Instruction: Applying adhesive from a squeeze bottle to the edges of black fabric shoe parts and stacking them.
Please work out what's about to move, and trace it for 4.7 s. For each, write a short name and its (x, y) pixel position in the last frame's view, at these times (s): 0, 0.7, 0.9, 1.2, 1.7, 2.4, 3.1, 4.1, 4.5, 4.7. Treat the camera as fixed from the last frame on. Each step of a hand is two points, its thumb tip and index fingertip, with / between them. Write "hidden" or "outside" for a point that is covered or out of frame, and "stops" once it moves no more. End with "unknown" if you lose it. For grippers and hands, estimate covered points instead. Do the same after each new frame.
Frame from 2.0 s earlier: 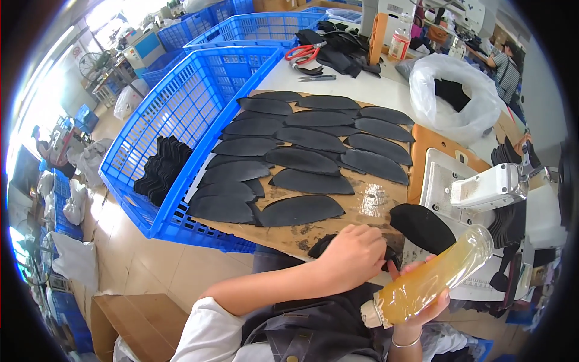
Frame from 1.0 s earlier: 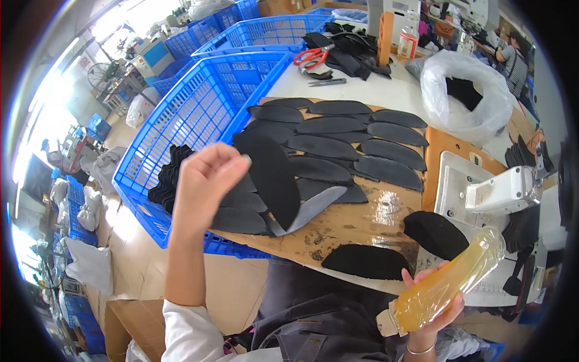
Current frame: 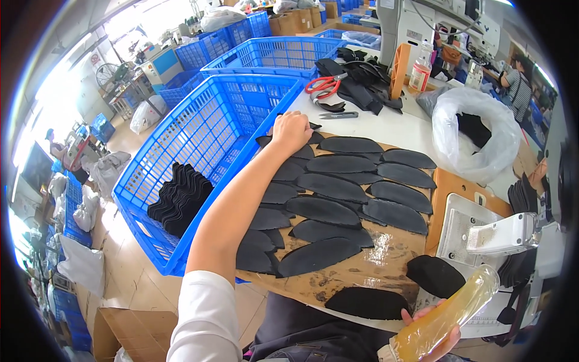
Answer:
squeeze bottle of yellow adhesive: (443, 319) (459, 319) (463, 312) (423, 315) (382, 328) (458, 348) (371, 326) (472, 341) (466, 338) (461, 334)
black fabric shoe piece: (314, 127) (300, 124) stops
black fabric shoe piece: (367, 303) (367, 303) (367, 303) (367, 303) (367, 303) (367, 303) (367, 303) (399, 308) (385, 305) (384, 303)
left hand: (310, 130)/(304, 130) (309, 263)/(317, 257) (320, 309)/(335, 302) (322, 307)/(328, 302) (325, 311)/(329, 305) (322, 309)/(327, 305) (324, 309)/(328, 303) (385, 330)/(398, 309) (385, 327)/(403, 304) (386, 328)/(397, 307)
right hand: (456, 329)/(442, 299) (476, 327)/(468, 293) (479, 324)/(474, 279) (377, 335)/(425, 269) (332, 339)/(362, 288) (421, 360)/(478, 306) (327, 345)/(345, 281) (486, 352)/(491, 315) (473, 352)/(477, 314) (470, 347)/(471, 309)

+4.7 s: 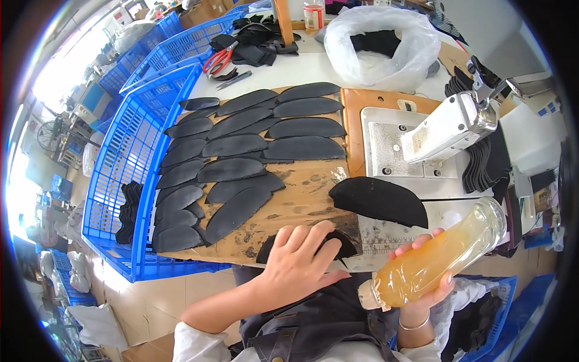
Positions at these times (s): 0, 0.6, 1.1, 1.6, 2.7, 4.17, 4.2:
squeeze bottle of yellow adhesive: (434, 260) (400, 250) (403, 246) (401, 248) (407, 252) (285, 272) (282, 274)
black fabric shoe piece: (338, 244) (306, 247) (131, 132) (172, 94) (196, 115) (185, 118) (185, 118)
left hand: (340, 271)/(337, 246) (305, 248)/(290, 242) (120, 121)/(116, 124) (176, 98)/(170, 100) (193, 121)/(183, 116) (262, 267)/(264, 259) (263, 268)/(264, 260)
right hand: (453, 274)/(437, 227) (413, 268)/(392, 219) (415, 263)/(396, 216) (416, 266)/(394, 221) (421, 265)/(404, 223) (257, 303)/(250, 229) (257, 303)/(246, 234)

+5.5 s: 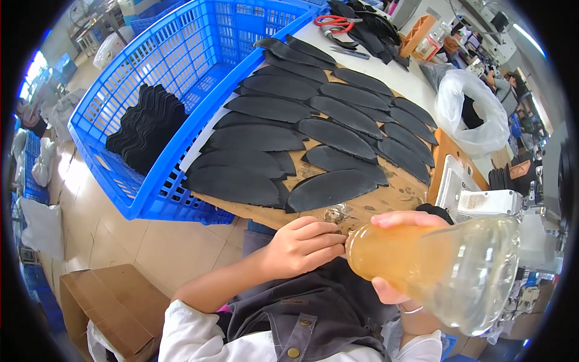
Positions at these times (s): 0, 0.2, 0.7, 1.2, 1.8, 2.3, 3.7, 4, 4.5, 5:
squeeze bottle of yellow adhesive: (432, 262) (434, 275) (489, 301) (463, 301) (480, 296) (486, 288) (490, 285) stops
black fabric shoe piece: (354, 242) (354, 242) (354, 242) (354, 242) (354, 242) (317, 233) (318, 227) (267, 204) (382, 242) (388, 247)
left hand: (331, 253)/(338, 245) (329, 254)/(338, 246) (327, 258)/(312, 251) (386, 280)/(402, 259) (393, 270)/(408, 254) (395, 274)/(402, 266) (384, 246)/(384, 237) (388, 250)/(378, 236) (438, 269)/(442, 259) (451, 270)/(450, 260)
right hand: (366, 289)/(407, 211) (368, 296)/(408, 222) (467, 303)/(492, 275) (476, 303)/(478, 282) (482, 297)/(484, 274) (487, 299)/(494, 277) (398, 271)/(408, 255) (394, 267)/(400, 255) (405, 266)/(413, 255) (396, 271)/(404, 263)

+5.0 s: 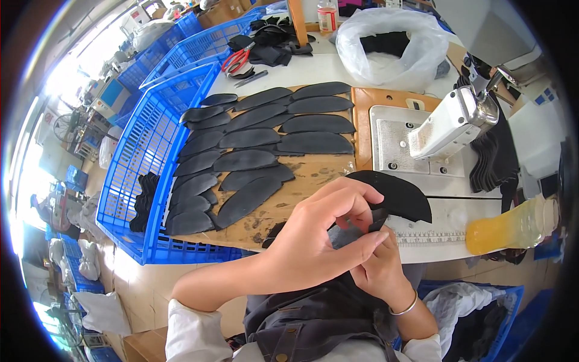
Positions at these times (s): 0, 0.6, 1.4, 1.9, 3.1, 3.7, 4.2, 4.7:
black fabric shoe piece: (353, 231) (335, 222) (262, 246) (255, 245) (249, 242) (248, 236) (229, 234) (138, 221)
left hand: (374, 242)/(360, 230) (332, 236)/(318, 224) (264, 259)/(248, 260) (253, 257)/(238, 259) (241, 250)/(228, 253) (234, 243)/(222, 245) (215, 248)/(198, 246) (126, 219)/(123, 220)
right hand: (354, 255)/(351, 244) (354, 252)/(347, 237) (347, 254)/(324, 237) (349, 256)/(328, 237) (348, 254)/(321, 236) (351, 254)/(316, 238) (352, 253)/(314, 227) (352, 253)/(324, 222)

